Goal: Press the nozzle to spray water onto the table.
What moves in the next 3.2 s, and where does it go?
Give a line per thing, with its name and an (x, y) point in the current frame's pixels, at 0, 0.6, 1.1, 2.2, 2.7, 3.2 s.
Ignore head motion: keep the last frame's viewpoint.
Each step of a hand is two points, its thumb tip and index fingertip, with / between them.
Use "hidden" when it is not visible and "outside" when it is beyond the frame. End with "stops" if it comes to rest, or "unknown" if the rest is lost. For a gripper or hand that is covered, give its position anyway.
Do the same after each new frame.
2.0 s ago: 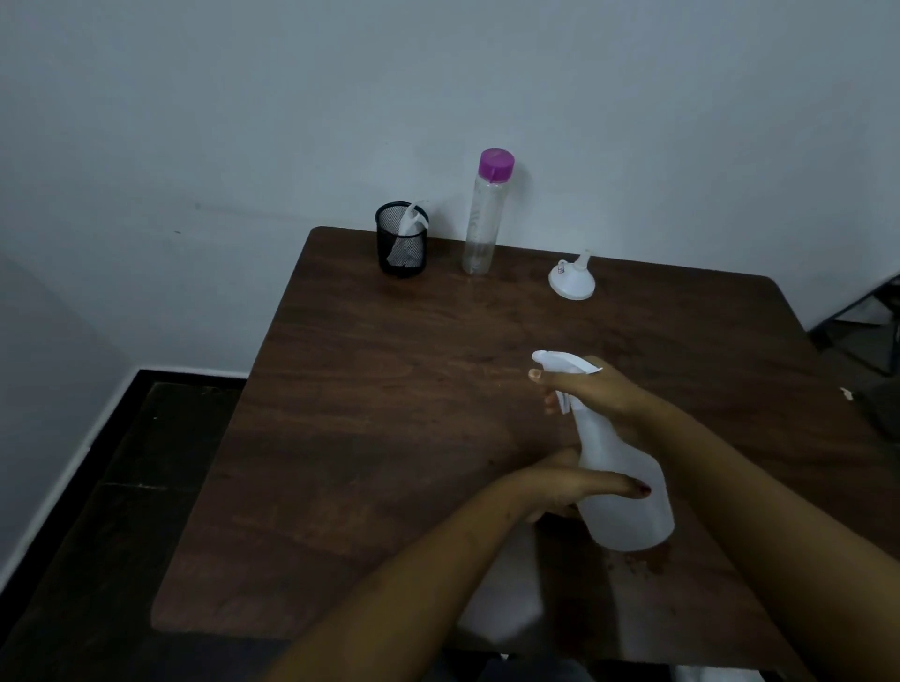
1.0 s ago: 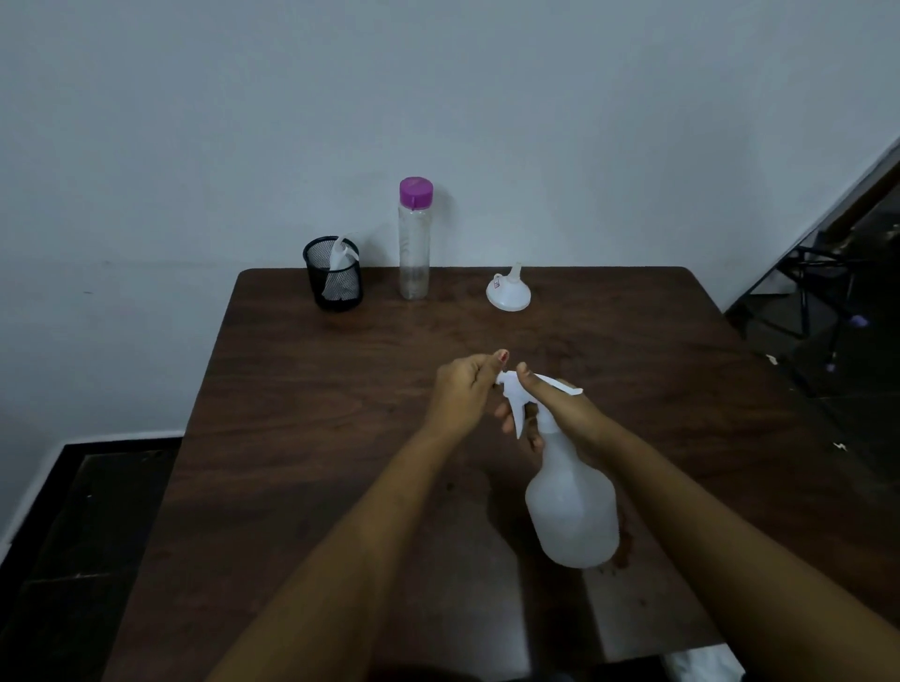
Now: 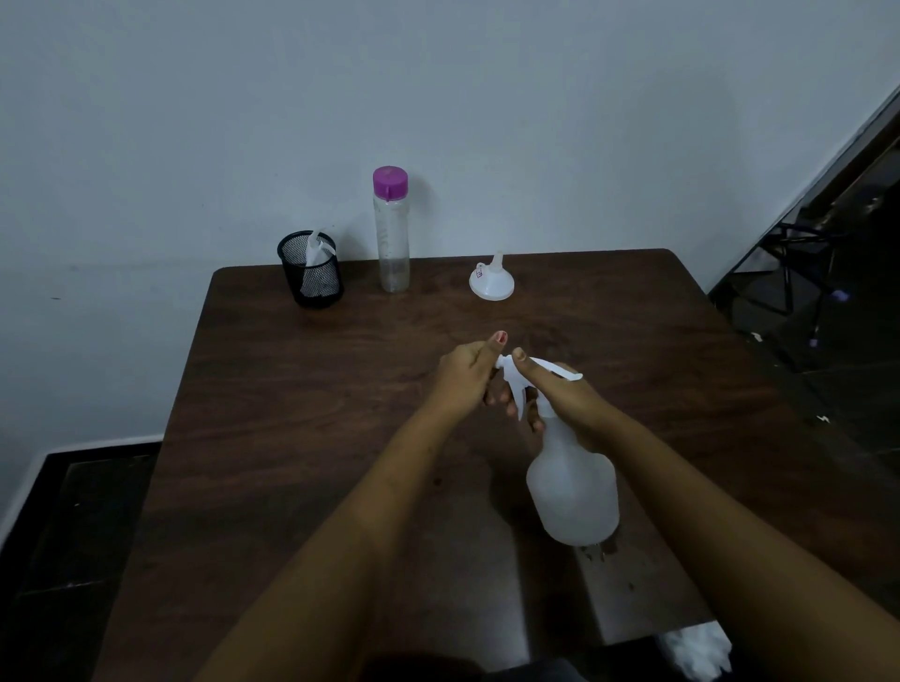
white spray bottle: (568, 468) (574, 464) (597, 476) (650, 468) (734, 553) outside
small white nozzle cap: (498, 361) (513, 352) (536, 364) (617, 356) (657, 421) (792, 522)
left hand: (499, 331)/(502, 372) (510, 348)/(528, 349) (513, 407)/(516, 380) (674, 519)/(639, 432) (739, 593)/(730, 525) outside/(806, 653)
right hand: (513, 352)/(491, 378) (525, 356)/(511, 379) (542, 351)/(526, 365) (609, 382)/(610, 384) (665, 433)/(654, 438) (800, 533)/(790, 524)

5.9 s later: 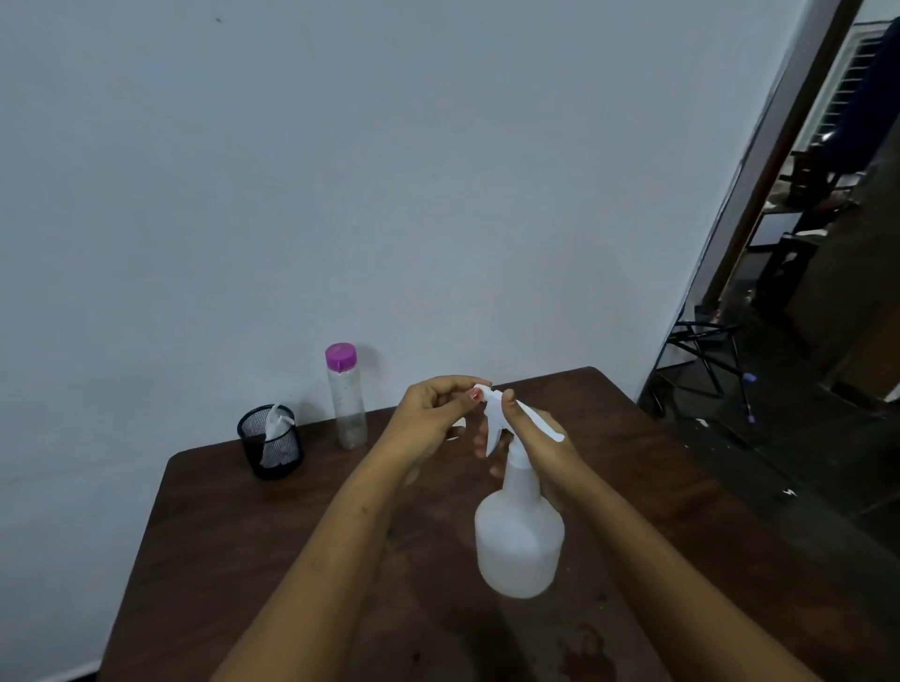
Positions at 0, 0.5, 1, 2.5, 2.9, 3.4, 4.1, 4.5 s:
white spray bottle: (519, 513) (494, 522) (499, 552) (641, 635) (596, 630) (609, 630) (608, 620) (599, 613)
small white nozzle cap: (481, 392) (475, 425) (475, 460) hidden (551, 499) (529, 500) (521, 498) (520, 490)
left hand: (478, 389)/(491, 385) (465, 439)/(474, 423) (471, 458)/(480, 459) (556, 565)/(548, 566) (625, 620)/(597, 612) (614, 590)/(598, 595) (608, 582)/(600, 579) (607, 578)/(594, 572)
right hand: (503, 398)/(489, 418) (465, 448)/(470, 429) (466, 508)/(465, 490) (553, 498)/(551, 508) (537, 500)/(543, 500) (527, 500)/(525, 506) (523, 491)/(520, 499) (519, 497)/(515, 485)

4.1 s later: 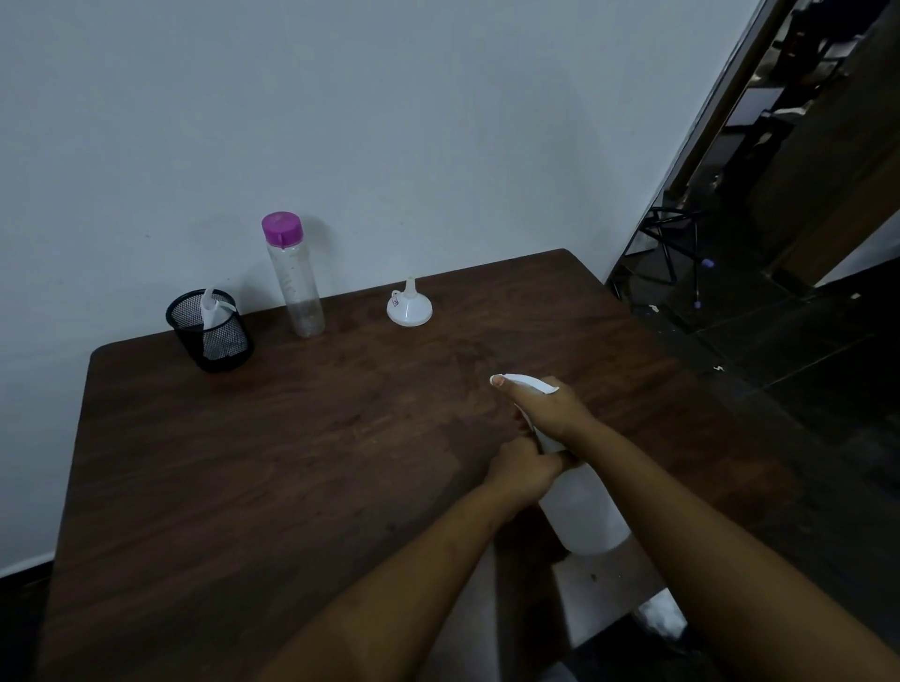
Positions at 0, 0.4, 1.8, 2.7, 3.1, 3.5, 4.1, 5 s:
white spray bottle: (575, 485) (567, 480) (499, 420) (504, 423) (533, 448) (586, 506) (607, 534) (612, 536)
small white nozzle cap: (495, 380) (494, 372) (464, 358) (486, 332) (498, 337) (533, 383) (564, 415) (566, 414)
left hand: (578, 452)/(567, 450) (579, 450)/(563, 445) (512, 417)/(491, 391) (515, 417)/(494, 394) (539, 437)/(526, 414) (475, 421)/(485, 417) (487, 435)/(499, 435) (506, 436)/(520, 436)
right hand: (498, 372)/(494, 381) (494, 379)/(489, 367) (505, 400)/(488, 372) (489, 397)/(509, 379) (479, 391)/(486, 366) (524, 400)/(522, 406) (568, 417)/(559, 411) (565, 426)/(565, 419)

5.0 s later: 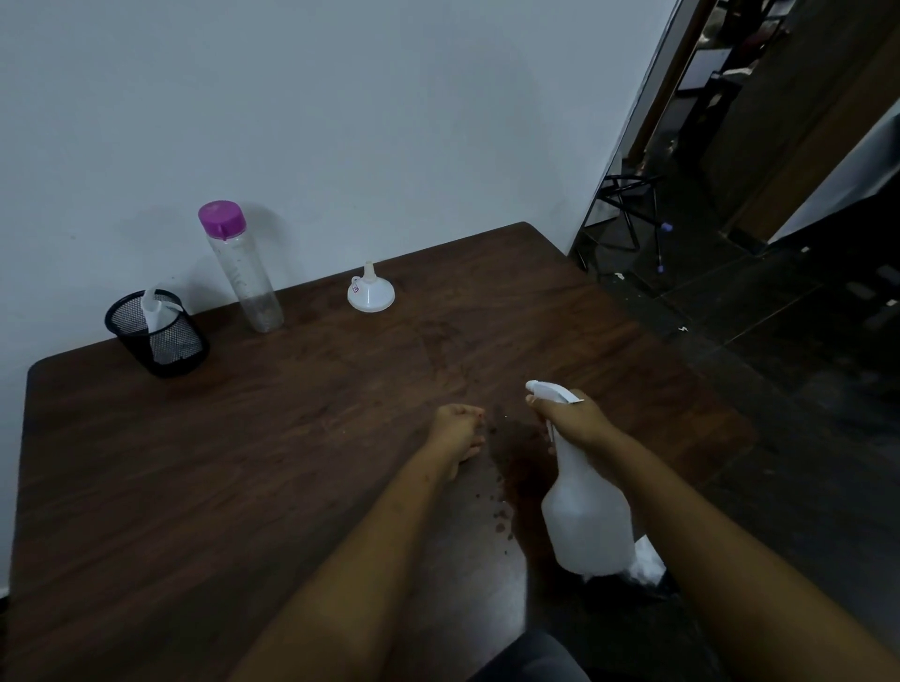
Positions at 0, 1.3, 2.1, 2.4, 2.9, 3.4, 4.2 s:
white spray bottle: (582, 498) (538, 466) (533, 451) (544, 457) (544, 458) (546, 460) (579, 455)
small white nozzle cap: (532, 385) (504, 357) (490, 349) (489, 355) (484, 355) (479, 359) (505, 356)
left hand: (475, 413)/(489, 411) (468, 396)/(474, 388) (501, 417)/(518, 433) (503, 424)/(525, 436) (499, 426)/(519, 437) (497, 425)/(520, 436) (534, 415)/(558, 426)
right hand: (531, 397)/(532, 390) (496, 370)/(506, 362) (484, 357)/(483, 362) (485, 356)/(486, 363) (477, 357)/(478, 365) (474, 361)/(477, 377) (503, 353)/(500, 355)

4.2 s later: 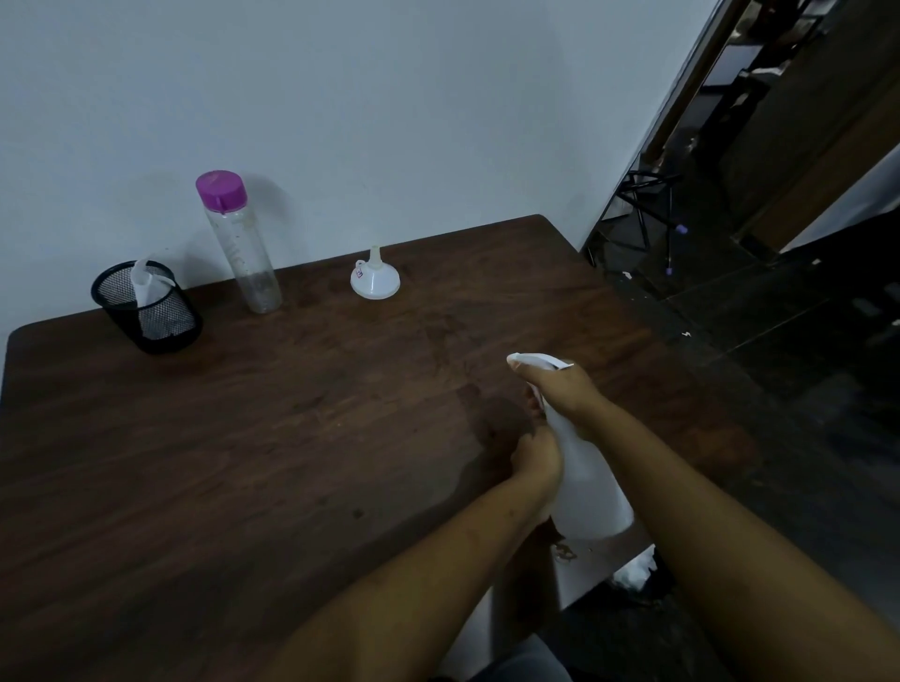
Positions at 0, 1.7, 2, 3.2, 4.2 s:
white spray bottle: (582, 468) (599, 459) (570, 450) (149, 387) (420, 270)
small white nozzle cap: (513, 359) (546, 343) (532, 338) outside (389, 184)
left hand: (538, 422)/(561, 435) (565, 412)/(583, 421) (565, 407)/(581, 417) (133, 361)/(108, 361) (398, 279)/(385, 264)
right hand: (512, 357)/(508, 358) (546, 343)/(550, 354) (523, 343)/(527, 351) (190, 325)/(178, 309) (407, 241)/(420, 222)

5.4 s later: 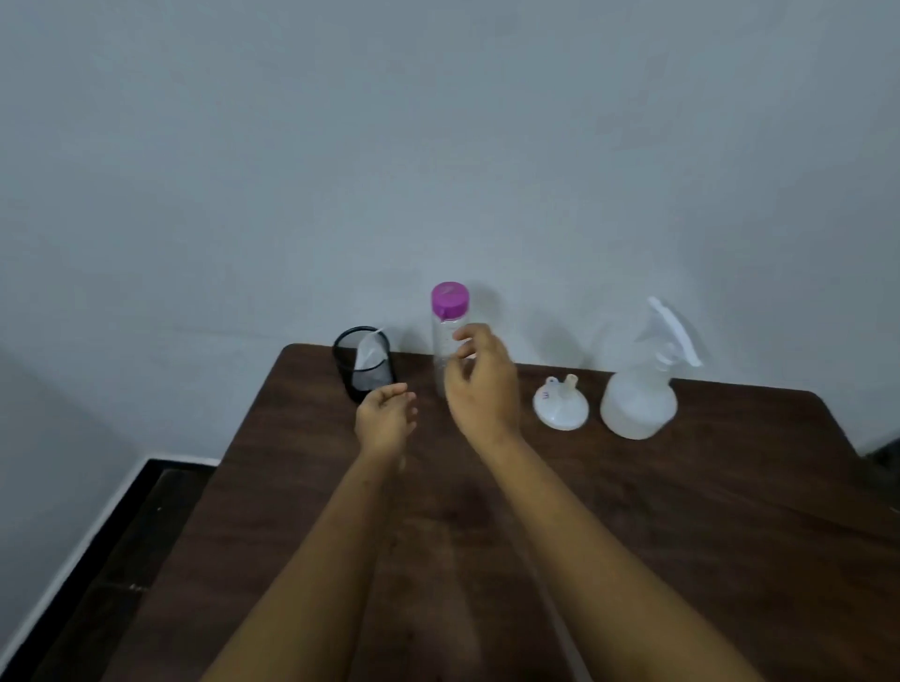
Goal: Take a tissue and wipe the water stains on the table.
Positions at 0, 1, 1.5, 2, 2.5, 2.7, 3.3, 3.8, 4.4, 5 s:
white tissue: (370, 353) (359, 348) (446, 420) (652, 558) (712, 657) (696, 680) (509, 609) (750, 658) (547, 526) outside
left hand: (410, 396)/(409, 387) (312, 373)/(314, 361) (431, 376)/(424, 332) (611, 521)/(623, 513) (618, 591)/(637, 594) (594, 589)/(614, 583) (486, 554)/(496, 522) (557, 563)/(563, 536) (518, 498)/(521, 470) (553, 580)/(559, 546)
right hand: (459, 355)/(456, 336) (363, 323)/(364, 310) (423, 378)/(412, 327) (772, 585)/(778, 604) (686, 661)/(706, 654) (711, 652)/(731, 623) (440, 638)/(459, 570) (698, 635)/(720, 591) (480, 546)/(500, 492) outside/(817, 669)

